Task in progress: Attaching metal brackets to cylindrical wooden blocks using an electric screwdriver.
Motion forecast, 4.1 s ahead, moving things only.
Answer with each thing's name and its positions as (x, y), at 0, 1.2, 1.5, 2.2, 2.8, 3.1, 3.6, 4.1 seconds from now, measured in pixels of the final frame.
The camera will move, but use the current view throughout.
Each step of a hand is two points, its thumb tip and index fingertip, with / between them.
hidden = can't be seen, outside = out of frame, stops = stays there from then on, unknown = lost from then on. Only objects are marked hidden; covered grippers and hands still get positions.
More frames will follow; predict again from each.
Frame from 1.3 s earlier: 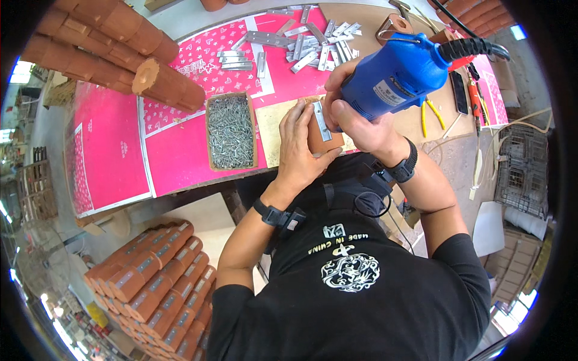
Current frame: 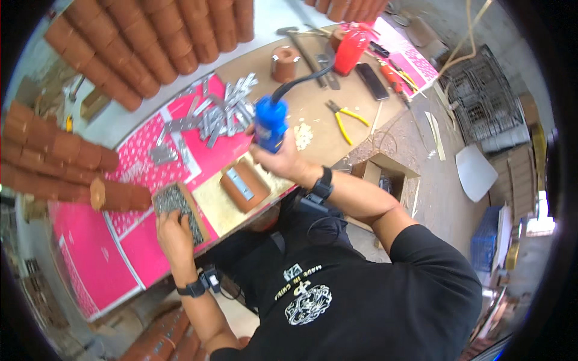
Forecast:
blue electric screwdriver: (270, 125) (287, 90) (271, 101) (265, 99) (253, 106) (245, 109) (240, 120) (282, 110)
small metal screw: hidden (233, 189) (244, 188) (242, 170) hidden hidden hidden hidden
left hand: (183, 218)/(178, 211) (233, 194)/(233, 188) (245, 194)/(243, 189) (243, 175)/(237, 172) (258, 181)/(230, 165) (273, 187)/(227, 164) (279, 195)/(228, 162) (268, 194)/(241, 151)
right hand: (250, 150)/(250, 131) (257, 112)/(246, 95) (237, 135)/(226, 114) (226, 137)/(219, 116) (219, 145)/(214, 126) (215, 151)/(211, 135) (212, 166)/(209, 149) (257, 139)/(250, 117)

